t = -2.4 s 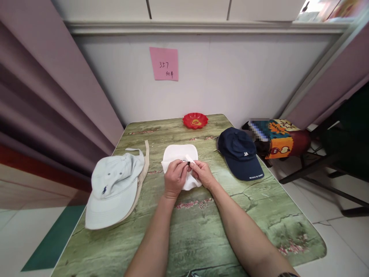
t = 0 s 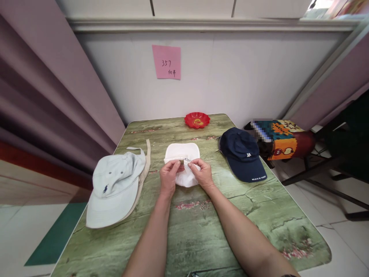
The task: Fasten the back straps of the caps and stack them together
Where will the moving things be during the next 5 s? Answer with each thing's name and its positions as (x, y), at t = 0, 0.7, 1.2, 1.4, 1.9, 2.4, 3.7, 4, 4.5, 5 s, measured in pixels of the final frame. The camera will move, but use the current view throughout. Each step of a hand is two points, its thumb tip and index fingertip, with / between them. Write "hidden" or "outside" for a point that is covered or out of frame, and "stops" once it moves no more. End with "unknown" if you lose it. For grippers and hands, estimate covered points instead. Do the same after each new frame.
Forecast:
left hand: (181, 162)/(181, 163) (182, 162)/(182, 162) (183, 163)/(184, 163) (183, 163)/(184, 163) (174, 160)/(174, 161) (168, 157)/(167, 158) (183, 163)/(182, 162) (183, 163)/(182, 162) (175, 161)/(174, 161) (175, 163)/(174, 163)
right hand: (189, 164)/(190, 166) (189, 165)/(189, 165) (190, 165)/(189, 166) (190, 165)/(189, 166) (191, 162)/(189, 164) (190, 168)/(191, 170) (191, 161)/(189, 163) (190, 161)/(188, 164) (196, 161)/(195, 162) (192, 163)/(191, 164)

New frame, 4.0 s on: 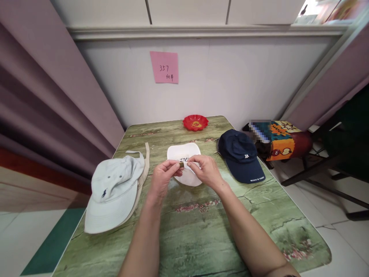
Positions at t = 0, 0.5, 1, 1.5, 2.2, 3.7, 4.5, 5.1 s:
left hand: (181, 165)/(180, 165) (173, 164)/(173, 164) (173, 165)/(173, 166) (178, 167)/(178, 167) (173, 165)/(172, 165) (166, 168)/(165, 171) (167, 168)/(166, 171) (172, 169)/(172, 171)
right hand: (188, 164)/(186, 166) (194, 164)/(193, 165) (190, 165)/(189, 166) (190, 165)/(188, 168) (199, 156)/(194, 157) (196, 165)/(193, 166) (195, 163)/(193, 166) (189, 168)/(187, 169)

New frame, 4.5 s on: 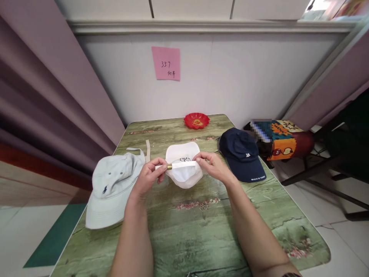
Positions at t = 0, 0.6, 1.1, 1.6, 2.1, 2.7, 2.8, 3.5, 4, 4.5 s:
left hand: (168, 166)/(167, 169) (173, 167)/(172, 168) (177, 167)/(177, 163) (178, 168)/(179, 164) (178, 167)/(178, 167) (178, 168)/(176, 169) (178, 168)/(176, 170) (169, 167)/(170, 167) (170, 167)/(171, 168) (172, 168)/(170, 172)
right hand: (197, 161)/(194, 164) (190, 166)/(188, 167) (187, 165)/(187, 169) (188, 165)/(188, 169) (187, 164)/(187, 168) (187, 165)/(187, 169) (187, 165)/(187, 169) (197, 160)/(194, 166) (195, 163)/(197, 169) (195, 163)/(198, 170)

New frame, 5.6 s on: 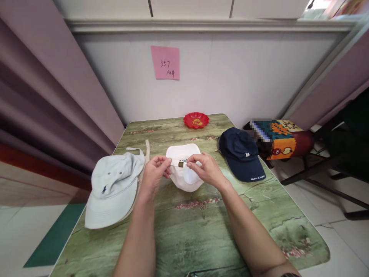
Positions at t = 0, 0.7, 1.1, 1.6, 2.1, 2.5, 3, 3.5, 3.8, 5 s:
left hand: (173, 160)/(169, 162) (182, 164)/(175, 164) (181, 165)/(174, 166) (180, 164)/(174, 165) (185, 168)/(184, 162) (176, 168)/(176, 167) (173, 170)/(174, 168) (172, 170)/(173, 168) (172, 169)/(172, 167) (171, 168)/(169, 172)
right hand: (187, 164)/(187, 167) (187, 164)/(187, 167) (187, 164)/(186, 168) (186, 165)/(187, 168) (185, 166)/(185, 170) (198, 163)/(196, 167) (196, 165)/(197, 170) stops

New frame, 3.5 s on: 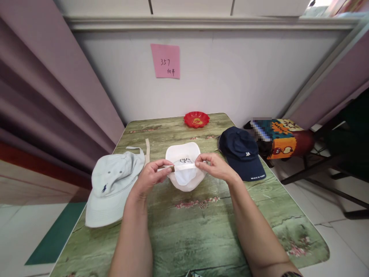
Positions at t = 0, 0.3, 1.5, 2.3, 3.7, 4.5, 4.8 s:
left hand: (173, 169)/(173, 167) (172, 168)/(172, 166) (172, 167)/(169, 171) (173, 165)/(172, 164) (174, 169)/(172, 172) (172, 165)/(172, 168) (170, 162)/(173, 165)

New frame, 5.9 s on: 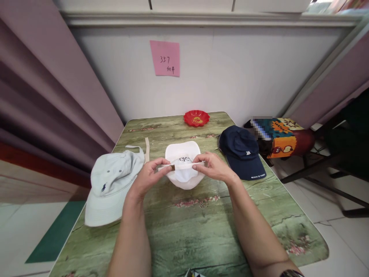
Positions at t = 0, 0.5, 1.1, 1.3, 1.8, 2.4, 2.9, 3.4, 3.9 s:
left hand: (172, 167)/(172, 167) (174, 168)/(172, 169) (184, 169)/(181, 172) (179, 167)/(177, 167) (173, 166)/(173, 167) (170, 161)/(171, 162) (169, 161)/(170, 164) (168, 161)/(170, 163) (177, 171)/(174, 163)
right hand: (194, 167)/(194, 169) (192, 166)/(194, 170) (183, 170)/(184, 173) (190, 165)/(191, 168) (191, 166)/(192, 168) (188, 161)/(188, 162) (199, 160)/(198, 163) (199, 156)/(199, 164) (198, 157)/(195, 163)

